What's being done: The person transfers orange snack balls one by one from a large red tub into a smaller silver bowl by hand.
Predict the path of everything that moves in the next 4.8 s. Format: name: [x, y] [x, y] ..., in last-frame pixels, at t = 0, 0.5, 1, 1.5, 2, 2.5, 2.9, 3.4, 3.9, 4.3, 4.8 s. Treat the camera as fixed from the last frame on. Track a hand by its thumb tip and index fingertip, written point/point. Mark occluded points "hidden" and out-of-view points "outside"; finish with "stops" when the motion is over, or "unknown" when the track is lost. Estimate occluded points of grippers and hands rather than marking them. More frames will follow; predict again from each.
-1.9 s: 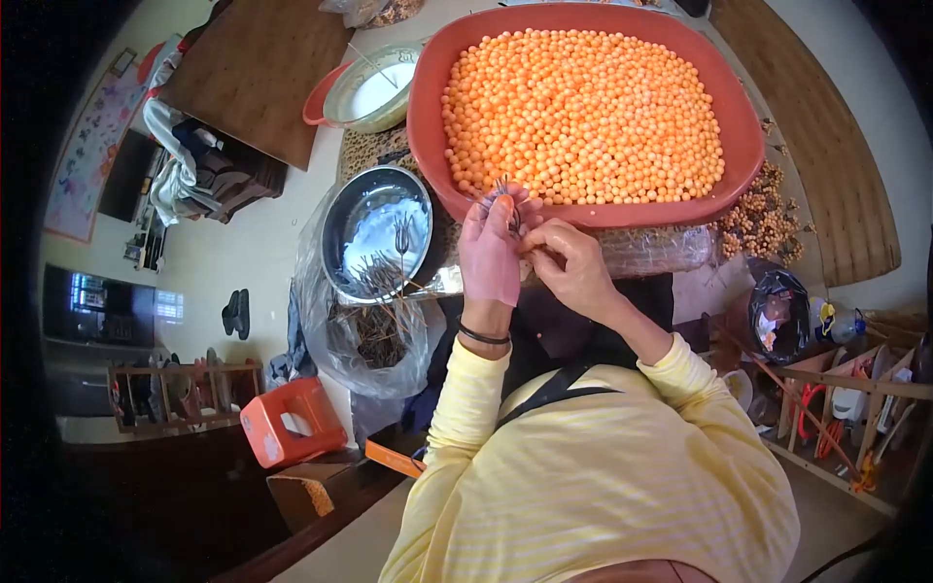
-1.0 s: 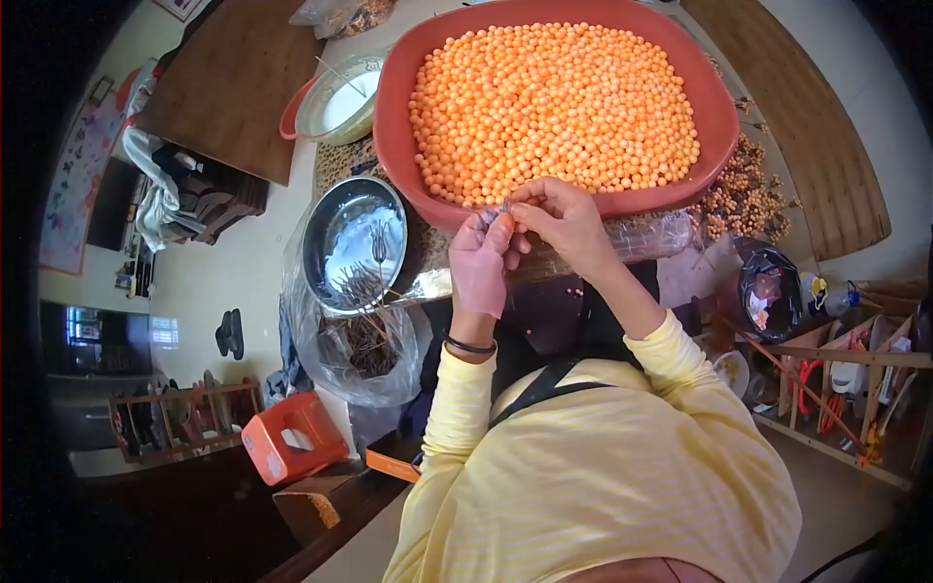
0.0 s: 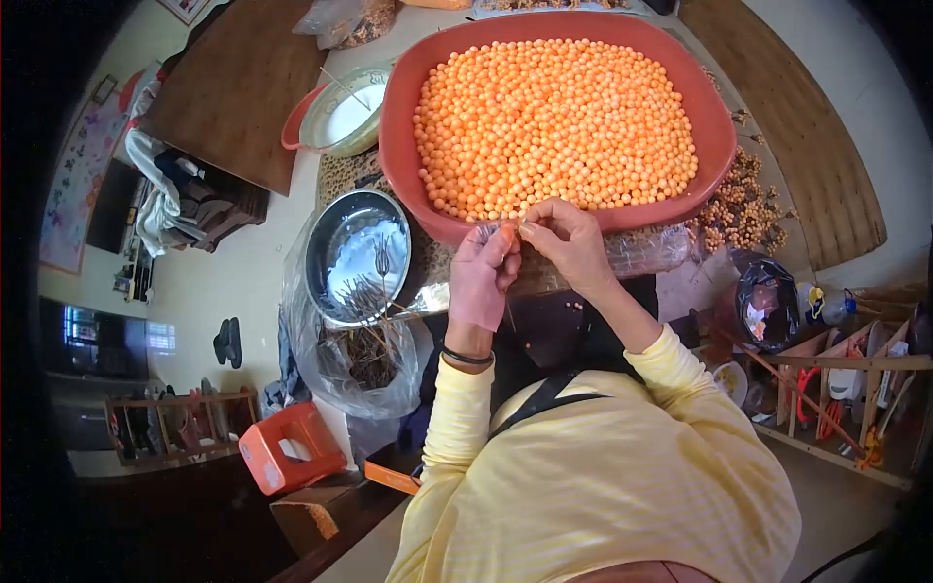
dark branched stem sprig: [493, 233] [483, 234] [486, 240] [467, 235] [460, 228] [465, 236] [467, 235] [458, 228] [466, 234] [484, 231] [479, 230]
left hand: [507, 232]/[511, 228] [498, 233]/[500, 228] [501, 237]/[504, 234] [484, 230]/[487, 227] [476, 225]/[480, 220] [483, 234]/[487, 228] [483, 230]/[485, 228] [475, 225]/[479, 223] [483, 232]/[489, 229] [503, 226]/[506, 222] [499, 222]/[499, 220]
right hand: [527, 228]/[527, 226] [496, 178]/[490, 167] [459, 127]/[463, 122] [577, 98]/[578, 97] [587, 98]/[588, 98] [616, 113]/[610, 110] [583, 123]/[580, 119] [594, 118]/[591, 121] [552, 218]/[551, 217] [545, 212]/[545, 211] [523, 215]/[519, 212]

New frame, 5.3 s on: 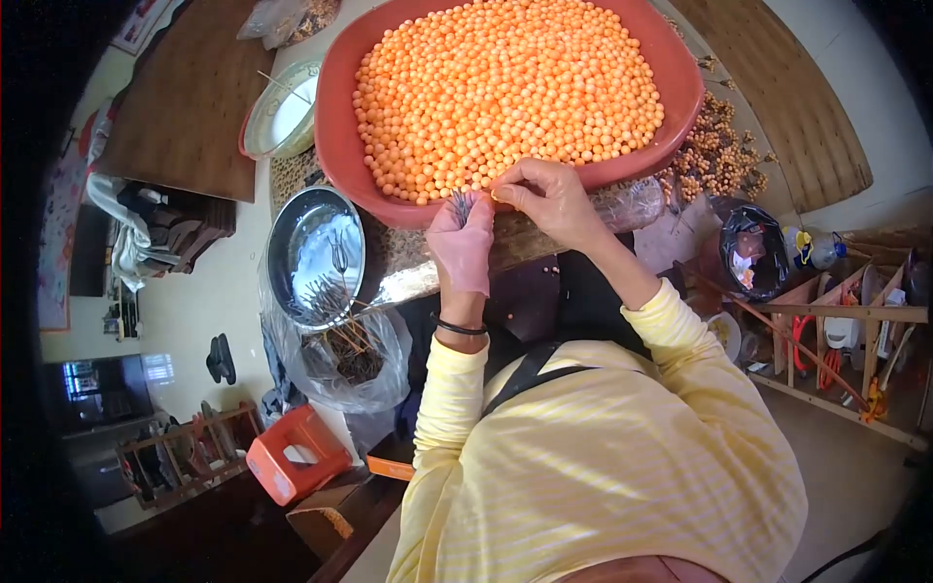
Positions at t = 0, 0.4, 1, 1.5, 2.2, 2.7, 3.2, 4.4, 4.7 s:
small orange ball: [496, 195] [493, 192] [505, 202] [506, 202] [512, 201] [514, 212] hidden [519, 207] [515, 196]
small orange ball: hidden hidden hidden hidden hidden [491, 189] [486, 189] [501, 178] [510, 186]
right hand: [500, 194]/[500, 195] [504, 196]/[506, 194] [518, 202]/[516, 198] [556, 93]/[555, 88] [559, 107]/[559, 110] [504, 185]/[500, 186] [496, 190]/[493, 192] [511, 184]/[507, 181] [521, 190]/[517, 184]

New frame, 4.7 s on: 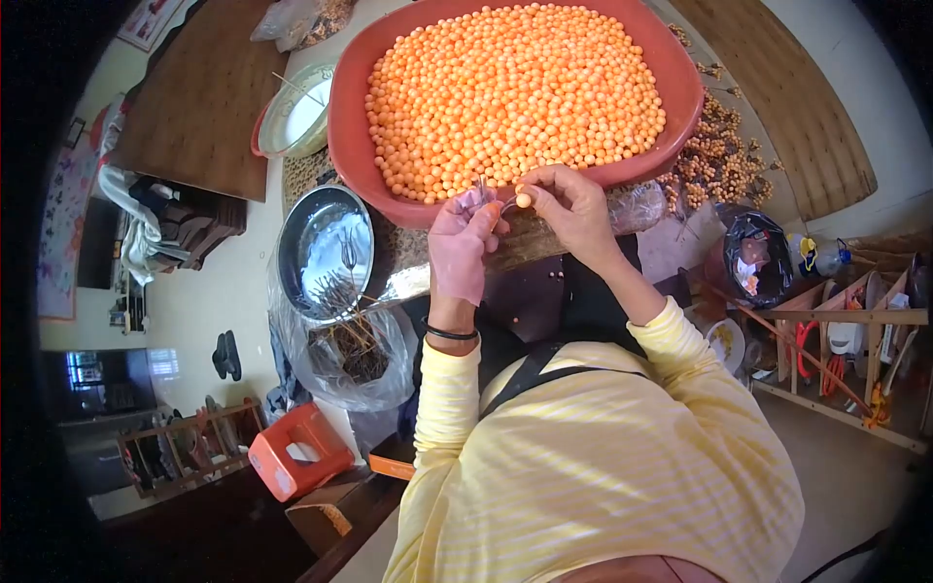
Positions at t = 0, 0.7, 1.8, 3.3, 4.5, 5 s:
small orange ball: [523, 200] [516, 206] [524, 213] [529, 221] [549, 216] [544, 216]
small orange ball: [519, 189] [508, 192] [519, 200] [526, 209] [543, 206] [539, 210]
left hand: [489, 205]/[486, 192] [479, 211]/[472, 201] [485, 212]/[474, 200] [494, 220]/[482, 208] [509, 214]/[500, 202] [508, 214]/[498, 201]
right hand: [530, 194]/[525, 188] [538, 185]/[532, 186] [557, 99]/[561, 98] [611, 75]/[616, 79] [574, 138]/[567, 134] [525, 199]/[519, 199]

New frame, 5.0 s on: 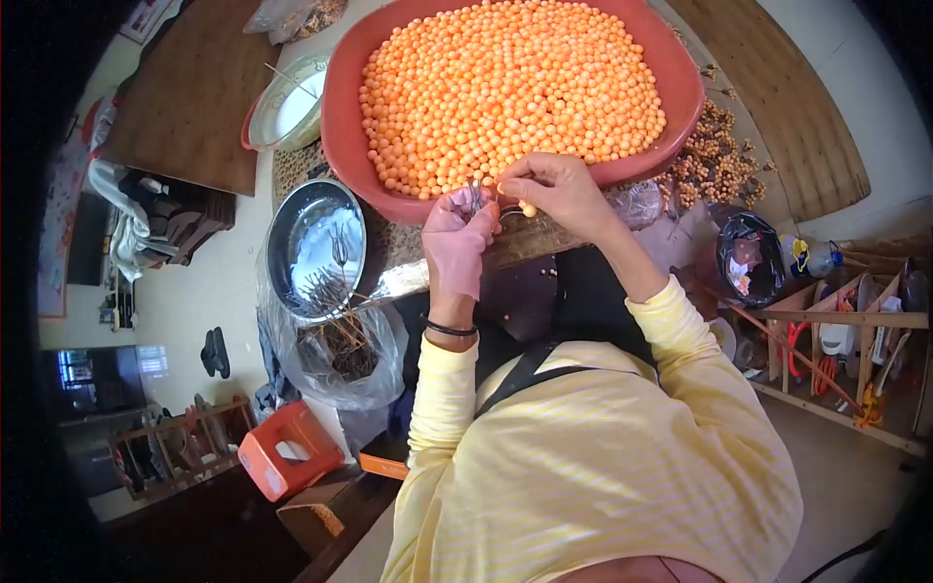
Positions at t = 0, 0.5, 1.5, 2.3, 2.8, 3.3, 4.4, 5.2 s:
dark branched stem sprig: [474, 203] [472, 203] [470, 201] [465, 203] [465, 204] [465, 202] [452, 208] [452, 208]
small orange ball: [529, 210] [529, 213] [526, 212] [522, 215] [524, 218] [525, 218] [503, 226] [501, 203]
small orange ball: [523, 204] [524, 207] [517, 204] [515, 208] [517, 211] hidden hidden [487, 204]
left hand: [493, 207]/[483, 195] [490, 207]/[480, 192] [486, 205]/[474, 190] [486, 208]/[472, 192] [485, 206]/[471, 193] [485, 202]/[472, 190] [466, 204]/[462, 195] [465, 203]/[462, 197]
right hand: [509, 192]/[504, 192] [507, 195]/[503, 197] [507, 189]/[505, 193] [500, 197]/[496, 199] [499, 197]/[496, 202] [499, 199]/[499, 205] [488, 203]/[490, 208] [639, 124]/[647, 105]

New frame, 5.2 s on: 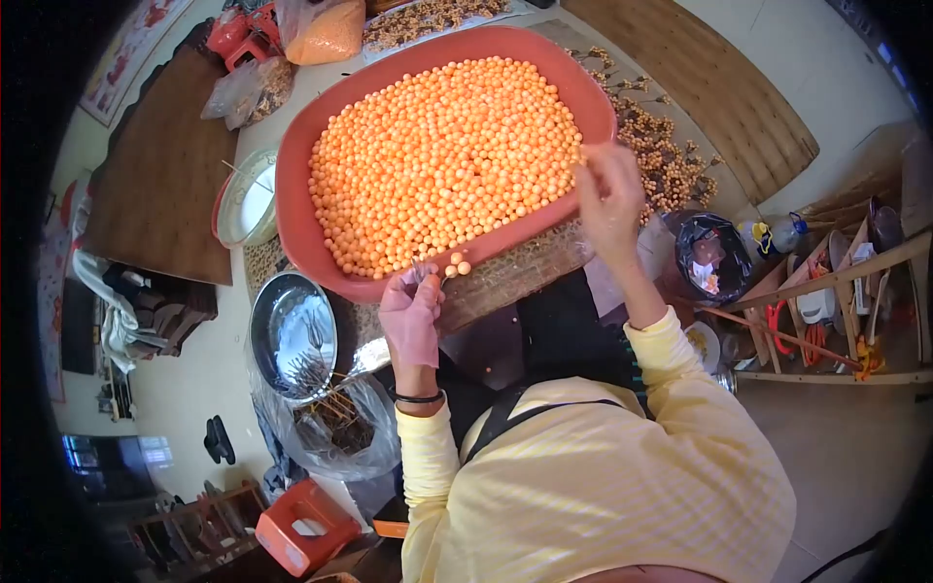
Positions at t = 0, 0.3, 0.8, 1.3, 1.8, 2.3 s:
dark branched stem sprig: [418, 280] [418, 279] [445, 292] [450, 289] [437, 277] [438, 274]
large red tub of orange balls: [445, 163] [451, 162] [462, 145] [462, 148] [460, 156] [460, 156]
small orange ball: [464, 268] [460, 264] [497, 300] [498, 292] [486, 274] [484, 268]
small orange ball: [450, 271] [451, 270] [483, 294] [488, 288] [472, 274] [473, 271]
small orange ball: [456, 258] [458, 255] [492, 280] [497, 274] [477, 258] [478, 256]
left hand: [430, 273]/[426, 268] [432, 271]/[426, 267] [464, 291]/[454, 279] [466, 290]/[458, 277] [458, 282]/[453, 274] [451, 275]/[446, 271]
right hand: [581, 167]/[586, 147] [603, 130]/[618, 108] [620, 89]/[625, 84] [613, 103]/[622, 95] [620, 119]/[639, 103] [506, 171]/[503, 164]

